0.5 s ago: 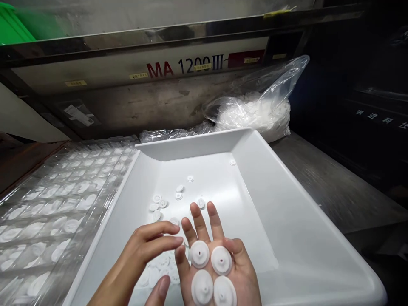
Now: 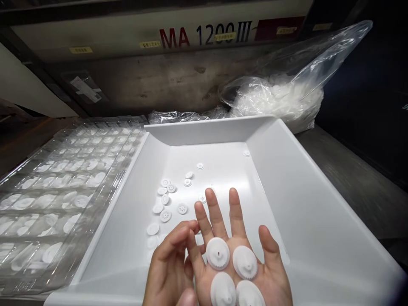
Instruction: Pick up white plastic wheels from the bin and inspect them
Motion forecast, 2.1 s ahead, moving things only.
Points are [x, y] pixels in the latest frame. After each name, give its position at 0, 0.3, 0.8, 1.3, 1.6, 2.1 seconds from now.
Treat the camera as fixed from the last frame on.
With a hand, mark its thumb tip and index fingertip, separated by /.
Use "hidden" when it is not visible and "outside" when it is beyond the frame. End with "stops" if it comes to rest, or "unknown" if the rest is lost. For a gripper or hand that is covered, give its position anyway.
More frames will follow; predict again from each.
handful of four white plastic wheels: [234, 275] [235, 272] [232, 262] [230, 264] [229, 263] [229, 260]

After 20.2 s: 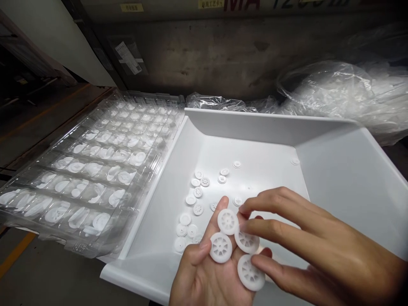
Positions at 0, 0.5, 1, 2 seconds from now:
handful of four white plastic wheels: [237, 246] [240, 246] [243, 248] [243, 252]
left hand: [207, 232]/[227, 199] [210, 231]/[231, 199] [212, 234]/[233, 200] [211, 232]/[241, 201]
right hand: [256, 286]/[240, 253] [259, 254]/[244, 234] [257, 261]/[237, 246] [259, 254]/[234, 234]

